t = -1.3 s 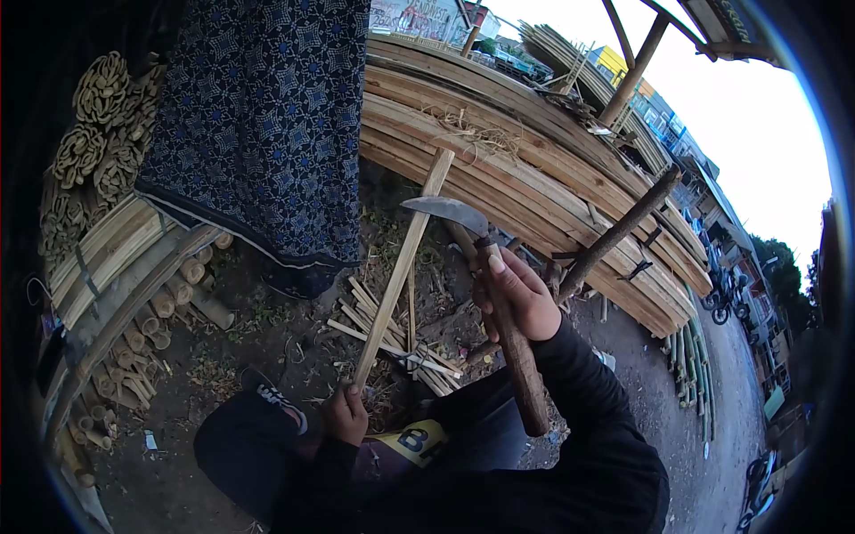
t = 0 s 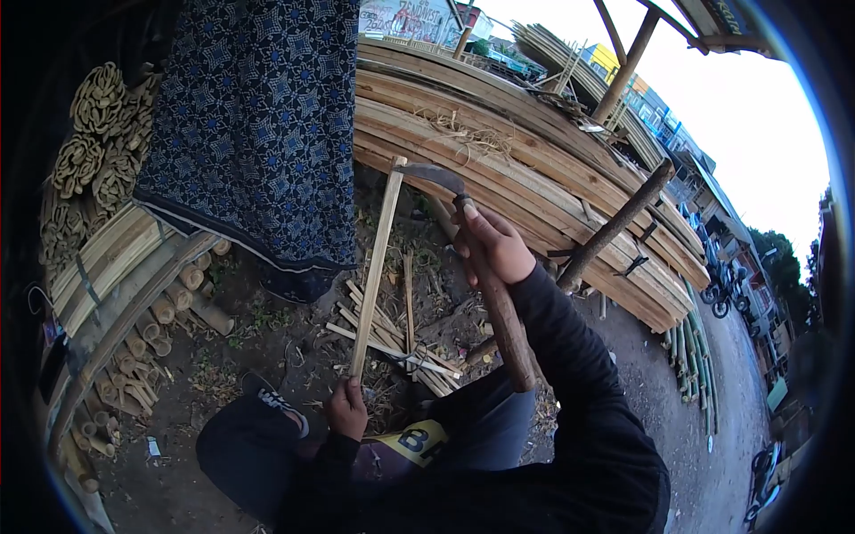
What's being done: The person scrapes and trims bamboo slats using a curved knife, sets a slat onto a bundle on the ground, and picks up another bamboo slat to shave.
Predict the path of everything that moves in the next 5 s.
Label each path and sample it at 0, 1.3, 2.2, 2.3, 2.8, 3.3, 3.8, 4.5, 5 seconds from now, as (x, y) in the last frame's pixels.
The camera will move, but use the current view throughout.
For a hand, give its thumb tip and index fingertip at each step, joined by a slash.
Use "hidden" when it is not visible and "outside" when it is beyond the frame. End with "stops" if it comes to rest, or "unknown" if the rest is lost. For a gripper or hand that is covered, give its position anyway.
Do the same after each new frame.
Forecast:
curved knife with wooden handle: (481, 254) (457, 323) (462, 323) (460, 324) (486, 305) (496, 263) (479, 311) (510, 246) (497, 328)
long pale bamboo slat: (375, 271) (394, 281) (389, 283) (390, 287) (382, 290) (385, 291) (369, 280) (376, 288) (382, 265)
left hand: (354, 379)/(357, 386) (365, 388)/(358, 382) (350, 379)/(355, 385) (349, 380)/(354, 388) (331, 376)/(340, 393) (332, 377)/(343, 393) (326, 374)/(340, 388) (332, 380)/(342, 391) (338, 357)/(337, 353)
right hand: (474, 204)/(459, 222) (455, 301)/(437, 309) (459, 306)/(445, 311) (457, 308)/(443, 313) (472, 292)/(464, 301) (484, 257)/(476, 271) (475, 297)/(468, 305) (520, 207)/(506, 220) (500, 304)/(489, 307)

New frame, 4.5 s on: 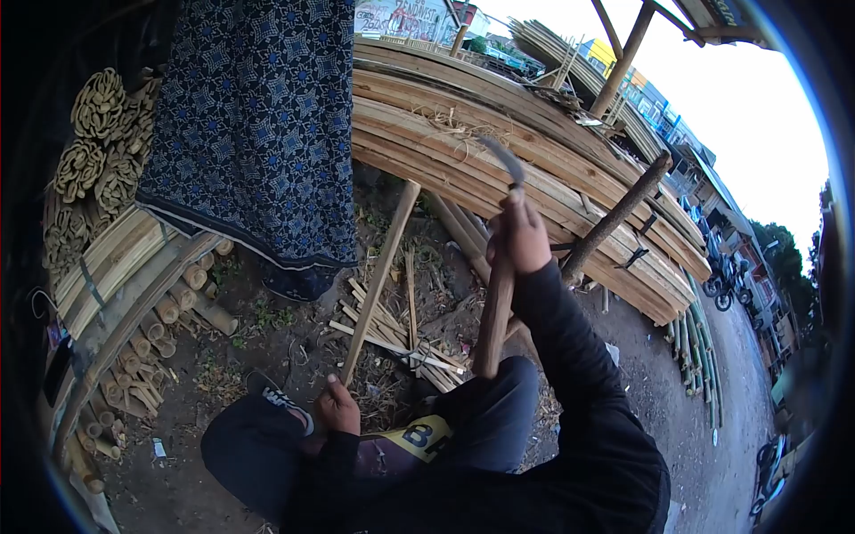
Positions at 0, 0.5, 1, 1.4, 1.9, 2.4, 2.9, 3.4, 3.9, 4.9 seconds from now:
curved knife with wooden handle: (508, 238) (498, 320) (476, 333) (481, 328) (498, 312) (553, 260) (444, 344) (400, 337) (393, 329) (403, 276)
long pale bamboo slat: (377, 283) (383, 260) (334, 262) (355, 272) (347, 270) (417, 270) (388, 252) (338, 269) (334, 274) (339, 279)
left hand: (335, 375)/(345, 386) (341, 352)/(340, 348) (395, 306)/(385, 304) (424, 299)/(412, 297) (418, 288)/(396, 287) (367, 311)/(345, 311) (359, 326)/(371, 342) (335, 332)/(347, 350) (331, 333)/(347, 344) (338, 341)/(355, 342)
right hand: (516, 199)/(503, 212) (499, 297)/(489, 300) (459, 333)/(463, 319) (463, 329)/(471, 320) (481, 316)/(489, 304) (551, 241)/(552, 239) (436, 331)/(432, 335) (382, 321)/(386, 334) (375, 326)/(387, 331) (382, 274)/(389, 286)

